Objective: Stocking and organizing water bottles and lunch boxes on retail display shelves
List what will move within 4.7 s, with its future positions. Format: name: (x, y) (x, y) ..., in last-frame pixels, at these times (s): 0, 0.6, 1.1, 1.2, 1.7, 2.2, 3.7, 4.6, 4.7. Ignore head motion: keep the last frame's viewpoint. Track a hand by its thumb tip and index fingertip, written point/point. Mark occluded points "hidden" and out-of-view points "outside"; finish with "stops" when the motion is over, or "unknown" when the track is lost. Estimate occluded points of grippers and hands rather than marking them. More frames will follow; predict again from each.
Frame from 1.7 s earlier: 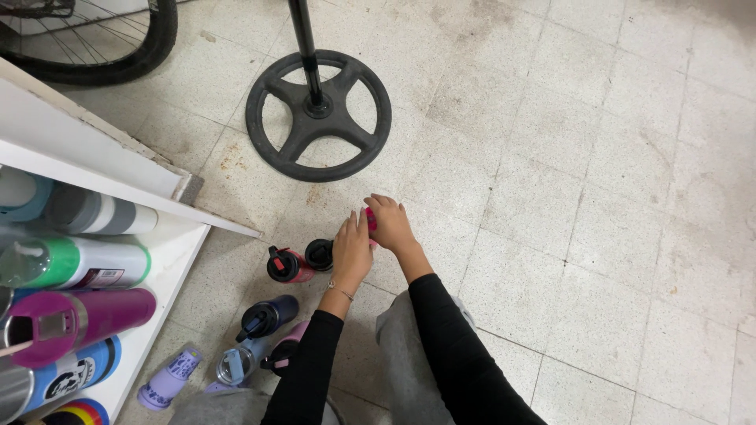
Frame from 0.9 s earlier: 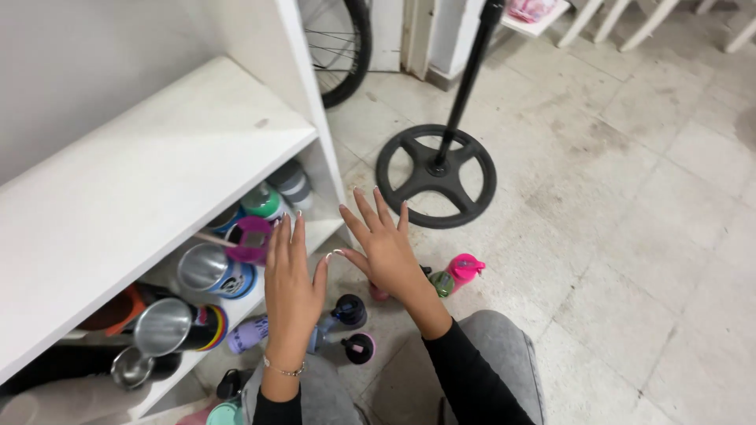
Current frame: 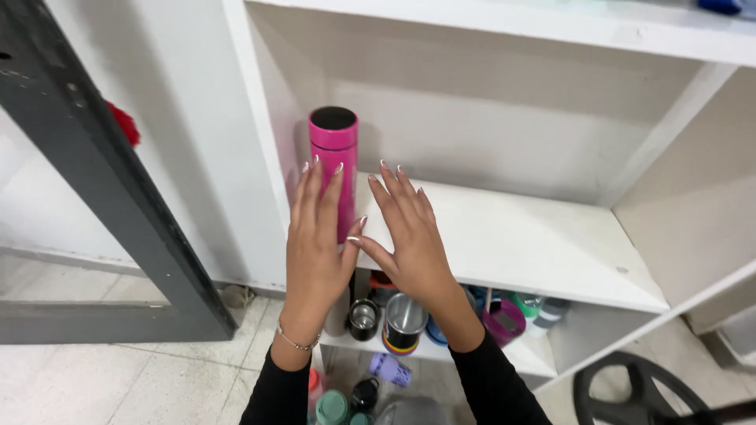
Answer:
pink thermos with black top: (334, 165) (336, 171) (371, 179) (403, 196) (626, 361) outside outside outside outside
left hand: (362, 220)/(340, 169) (352, 175)/(309, 115) (380, 193)/(347, 147) (405, 214)/(376, 162) (611, 380)/(616, 305) outside outside outside outside
right hand: (349, 239)/(368, 178) (319, 167)/(367, 93) (350, 192)/(382, 133) (378, 208)/(420, 144) (598, 356)/(661, 315) outside outside outside outside

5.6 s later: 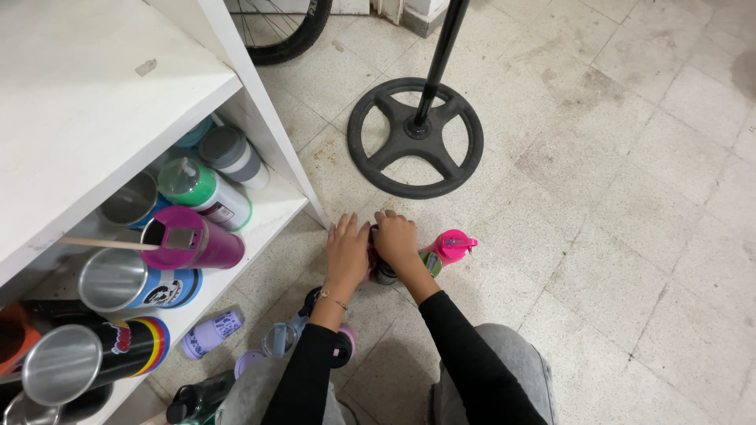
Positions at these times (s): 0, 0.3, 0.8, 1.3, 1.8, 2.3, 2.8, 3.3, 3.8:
left hand: (364, 243)/(369, 224) (360, 227)/(355, 197) (451, 219)/(429, 141) unknown
right hand: (378, 229)/(377, 219) (380, 215)/(378, 198) (445, 221)/(474, 149) unknown

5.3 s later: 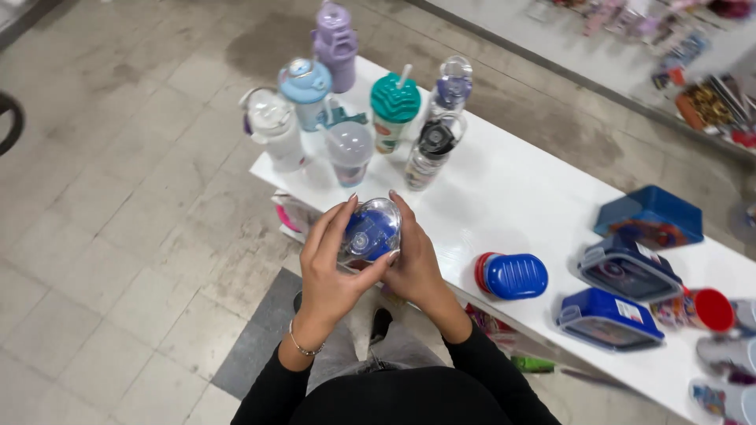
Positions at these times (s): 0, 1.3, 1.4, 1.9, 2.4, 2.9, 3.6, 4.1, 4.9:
clear Captain America bottle with blue lid: (370, 234) outside outside outside outside outside outside outside outside
left hand: (393, 253)/(353, 197) outside outside outside outside outside outside outside outside
right hand: (363, 261)/(393, 193) outside outside outside outside outside outside outside outside

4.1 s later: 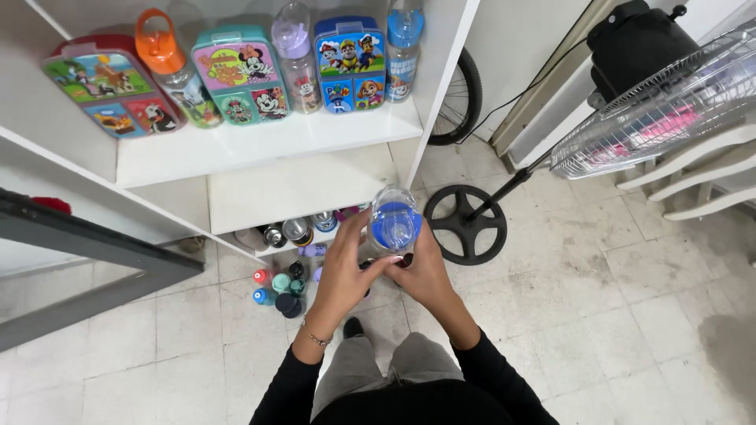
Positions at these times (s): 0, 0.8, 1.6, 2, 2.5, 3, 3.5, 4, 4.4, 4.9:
clear Captain America bottle with blue lid: (389, 230) (396, 214) (380, 194) (381, 185) (383, 176) (382, 168) (383, 168) (385, 165) (386, 165) (383, 155)
left hand: (395, 259)/(370, 211) (402, 236)/(379, 191) (384, 214)/(362, 184) (376, 199)/(367, 178) (389, 195)/(371, 173) (385, 190)/(369, 169) (385, 188)/(369, 168) (385, 187)/(371, 168) (385, 188)/(371, 170) (380, 180)/(367, 164)
right hand: (380, 260)/(400, 212) (385, 239)/(410, 193) (377, 218)/(392, 180) (372, 205)/(389, 180) (373, 193)/(393, 182) (380, 202)/(388, 188) (376, 204)/(388, 188) (376, 205)/(389, 190) (379, 206)/(390, 190) (377, 198)/(385, 180)

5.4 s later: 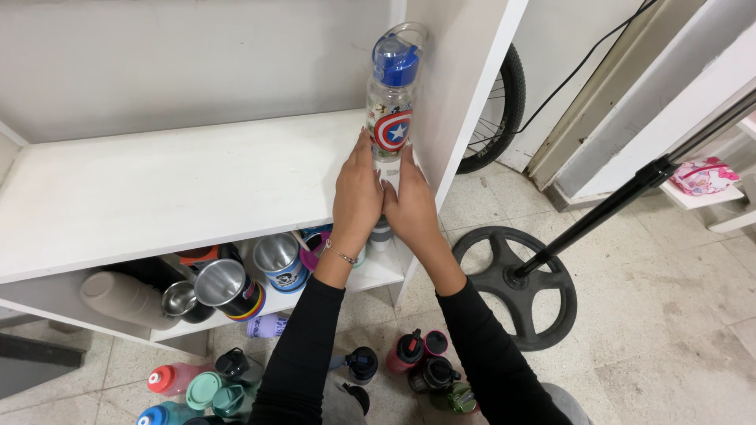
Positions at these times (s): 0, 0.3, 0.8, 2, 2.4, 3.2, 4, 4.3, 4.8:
clear Captain America bottle with blue lid: (391, 102) (391, 102) (388, 104) (411, 126) (411, 126) (411, 126) (411, 126) hidden hidden
left hand: (375, 174)/(365, 131) (374, 175)/(365, 133) (374, 182)/(362, 135) (404, 211)/(380, 168) (466, 183)/(443, 112) unknown
right hand: (386, 183)/(408, 145) (381, 171)/(411, 135) (380, 178)/(404, 141) (408, 219)/(430, 179) (485, 163)/(487, 107) unknown

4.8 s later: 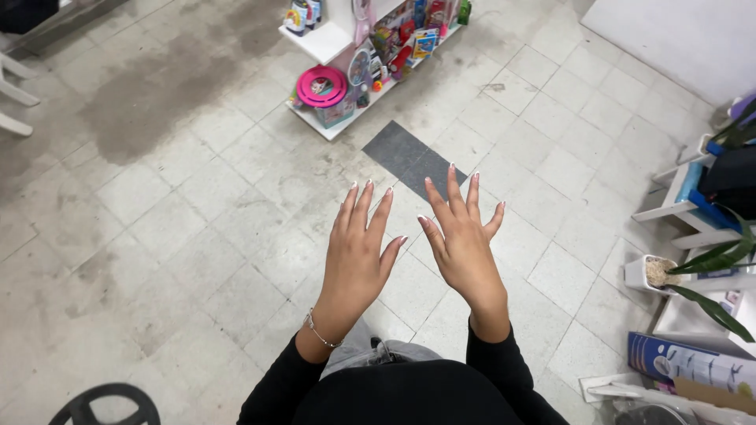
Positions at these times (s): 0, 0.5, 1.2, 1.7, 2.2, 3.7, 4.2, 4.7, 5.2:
clear printed bottle with black lid: hidden hidden outside outside outside outside outside outside (554, 1)
left hand: (402, 237)/(390, 193) (431, 35)/outside outside outside outside outside outside outside outside
right hand: (420, 218)/(426, 182) (430, 36)/(446, 15) outside outside outside outside outside outside outside

